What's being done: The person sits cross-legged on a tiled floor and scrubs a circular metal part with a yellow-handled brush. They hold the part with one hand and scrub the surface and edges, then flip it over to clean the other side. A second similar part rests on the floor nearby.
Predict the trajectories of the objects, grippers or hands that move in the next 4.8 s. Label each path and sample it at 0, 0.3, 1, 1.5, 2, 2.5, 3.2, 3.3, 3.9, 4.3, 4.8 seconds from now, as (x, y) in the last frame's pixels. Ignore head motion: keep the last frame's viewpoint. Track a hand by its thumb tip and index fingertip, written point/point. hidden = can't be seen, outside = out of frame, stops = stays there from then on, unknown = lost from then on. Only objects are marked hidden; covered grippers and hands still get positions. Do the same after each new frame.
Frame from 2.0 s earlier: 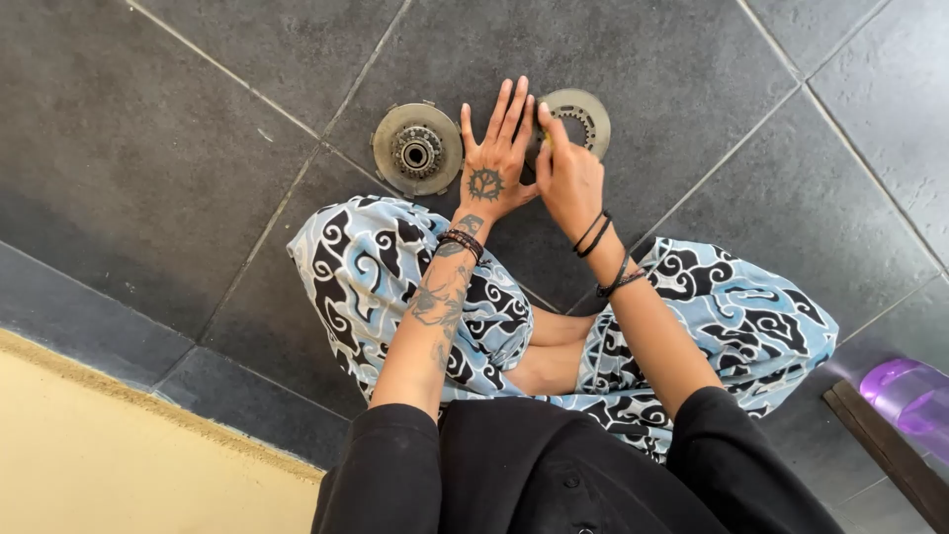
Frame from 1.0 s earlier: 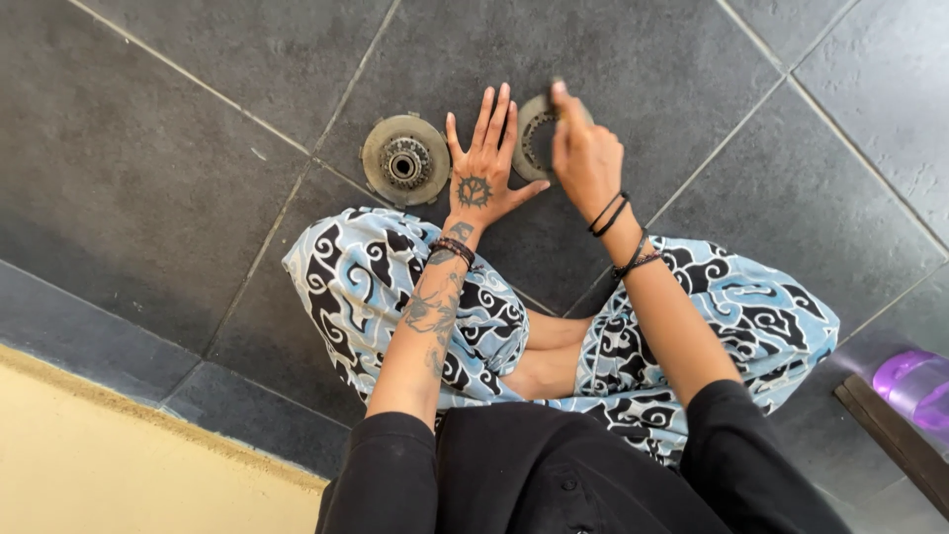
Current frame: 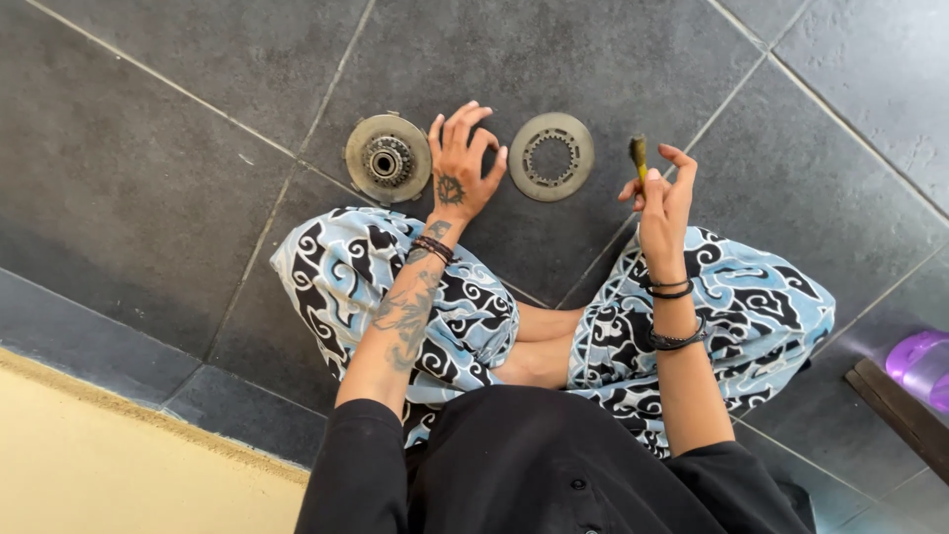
flat metal ring plate with inner teeth: (550, 156) (551, 151) (555, 115) (534, 123) stops
yellow-handled brush: (644, 178) (655, 180) (610, 197) (574, 175) hidden hidden hidden hidden hidden hidden hidden
left hand: (506, 147)/(493, 151) (544, 191)/(573, 125) (539, 150)/(549, 102) (554, 147)/(513, 98) stops
right hand: (658, 172)/(662, 150) (658, 176)/(664, 159) (611, 162)/(615, 137) (568, 174)/(573, 143) (583, 166)/(576, 136) (592, 157)/(582, 127) (574, 111)/(564, 75) (574, 157)/(562, 125) (570, 146)/(560, 115) (573, 156)/(565, 122) (573, 129)/(565, 95)

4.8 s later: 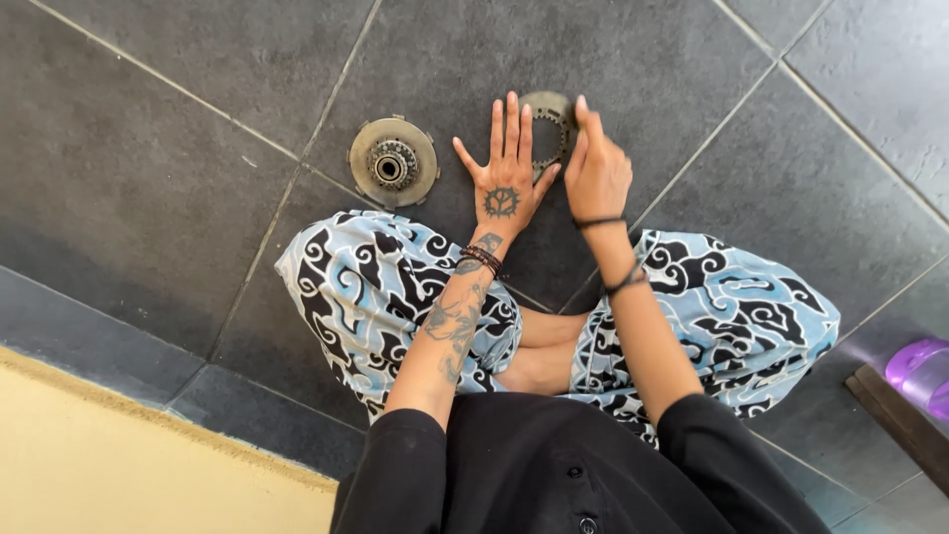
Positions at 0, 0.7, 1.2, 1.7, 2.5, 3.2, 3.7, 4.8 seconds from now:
yellow-handled brush: hidden hidden (662, 125) (588, 99) (599, 96) (613, 97) (593, 99) (600, 82)
left hand: (562, 158)/(529, 107) (560, 160)/(526, 109) (572, 221)/(577, 169) (568, 220)/(569, 175) (568, 223)/(573, 176) (552, 201)/(562, 163) (553, 170)/(499, 126) (552, 172)/(499, 128)
right hand: (582, 136)/(574, 103) (576, 164)/(569, 134) (592, 115)/(629, 114) (502, 120)/(545, 112) (510, 105)/(555, 101) (532, 95)/(576, 99) (504, 119)/(548, 111) (503, 100)/(550, 92)

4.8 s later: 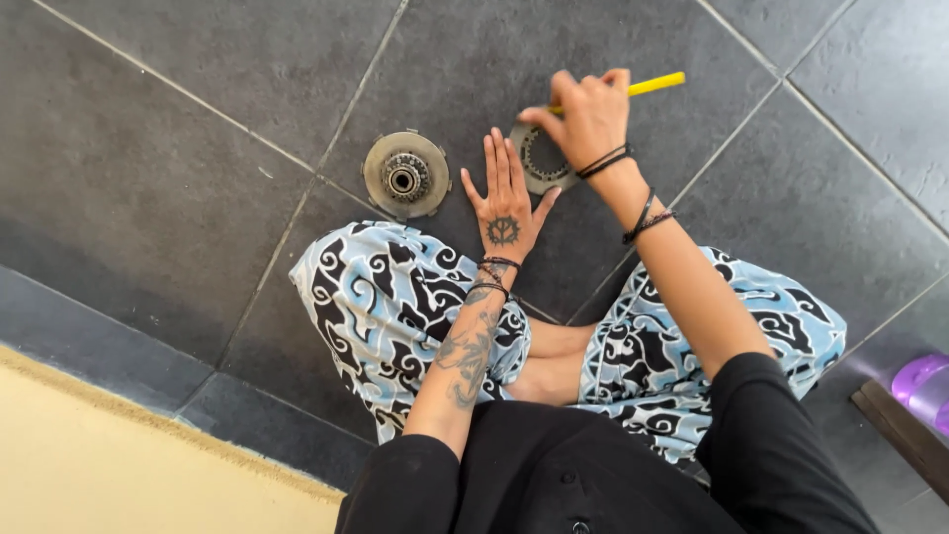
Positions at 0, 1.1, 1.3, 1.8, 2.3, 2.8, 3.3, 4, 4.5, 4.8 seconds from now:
yellow-handled brush: (608, 96) (623, 105) (621, 107) (610, 109) (615, 111) (616, 105) (605, 101) (647, 125) (653, 134) (645, 139)
right hand: (513, 113)/(559, 105) (535, 121)/(580, 116) (534, 128)/(577, 121) (524, 120)/(570, 116) (529, 122)/(573, 120) (522, 127)/(568, 118) (518, 145)/(557, 125) (565, 141)/(608, 133) (569, 153)/(612, 144) (564, 169)/(604, 155)

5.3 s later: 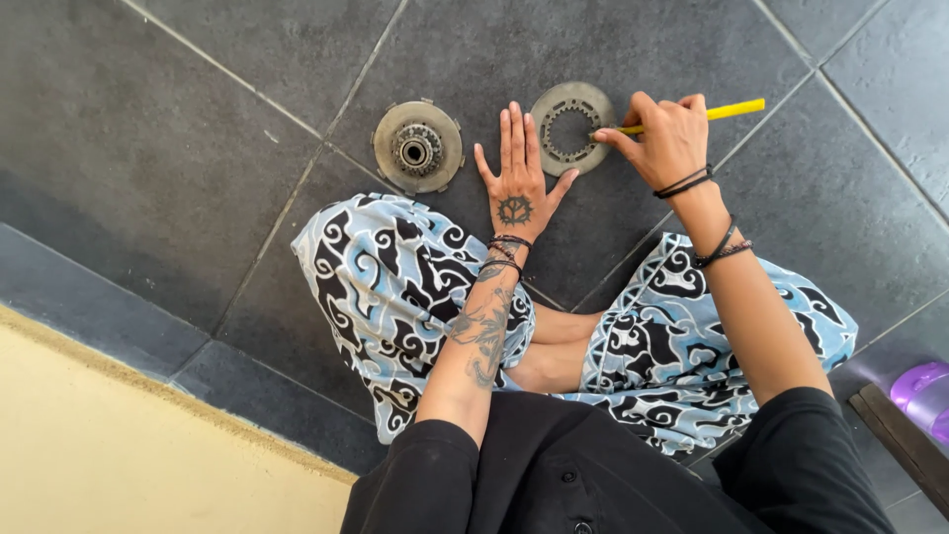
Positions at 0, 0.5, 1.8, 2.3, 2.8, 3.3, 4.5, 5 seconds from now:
yellow-handled brush: (676, 120) (649, 158) (567, 169) (554, 157) (554, 159) (558, 131) (574, 134) (674, 250)
left hand: (579, 165)/(529, 116) (580, 165)/(528, 117) (563, 168)/(527, 122) (550, 166)/(531, 121) (551, 164)/(526, 119) (552, 175)/(527, 121) (562, 173)/(527, 122) (580, 172)/(530, 106)
right hand: (592, 135)/(637, 127) (577, 156)/(614, 153) (568, 171)/(560, 138) (547, 161)/(545, 138) (549, 165)/(547, 146) (559, 122)/(556, 101) (571, 126)/(571, 107) (690, 209)/(698, 192)

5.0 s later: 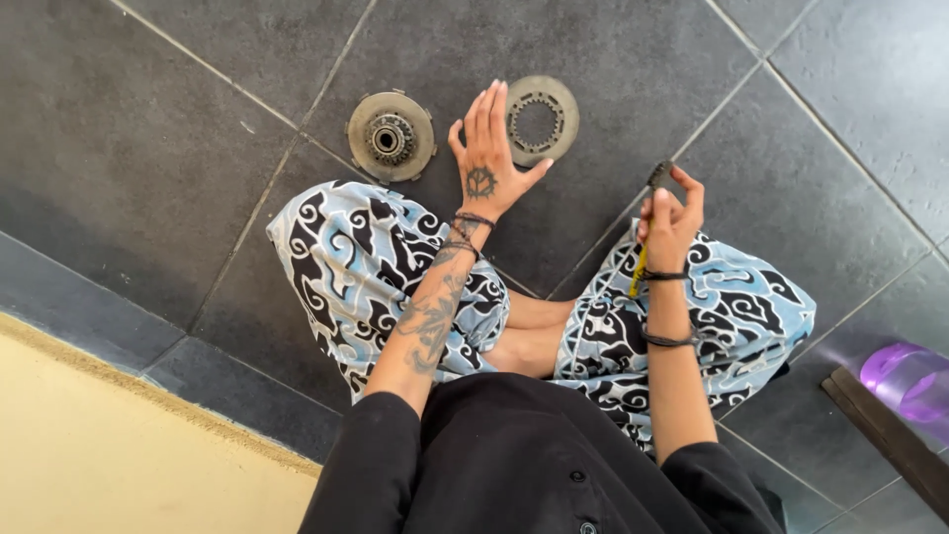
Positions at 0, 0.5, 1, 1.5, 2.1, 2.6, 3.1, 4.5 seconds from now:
flat metal ring plate with inner teeth: (537, 122) (581, 128) (541, 197) (543, 198) (499, 174) (514, 177) (525, 192) (527, 191)
yellow-handled brush: (648, 230) (643, 231) (639, 230) (637, 233) (628, 242) (560, 232) (555, 209) (531, 238)
left hand: (556, 154)/(506, 89) (556, 103)/(584, 103) (526, 217)/(541, 219) (570, 220)/(555, 199) (498, 189)/(470, 166) (491, 188)/(475, 170) (508, 201)/(496, 198) (520, 209)/(501, 194)
right hand: (662, 188)/(669, 173) (651, 193)/(653, 180) (652, 194)/(655, 179) (652, 198)/(655, 184) (637, 208)/(641, 194) (552, 226)/(559, 194) (547, 219)/(553, 194) (525, 246)/(529, 221)

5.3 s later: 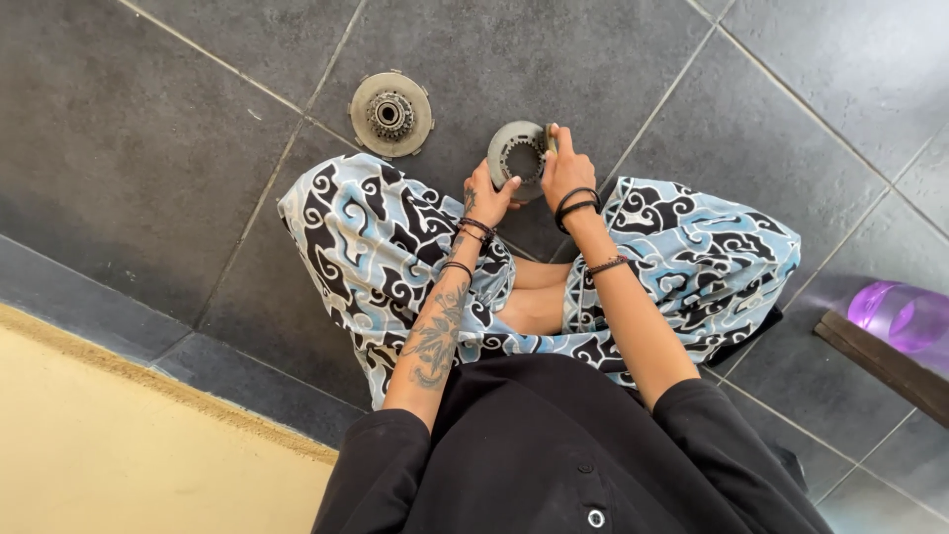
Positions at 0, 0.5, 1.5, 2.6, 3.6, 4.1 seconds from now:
flat metal ring plate with inner teeth: (523, 160) (527, 164) (526, 161) (520, 151) (507, 136) (507, 136)
yellow-handled brush: (553, 147) (519, 142) (531, 145) (544, 186) (570, 188) (578, 173)
left hand: (523, 176)/(503, 159) (521, 177)/(509, 168) (521, 171)/(500, 158) (499, 163)/(495, 162) (482, 155)/(491, 155) (482, 157)/(493, 157)
right hand: (550, 153)/(552, 131) (514, 152)/(514, 122) (526, 154)/(522, 128) (516, 198)/(534, 165) (546, 175)/(547, 178) (555, 155)/(555, 152)

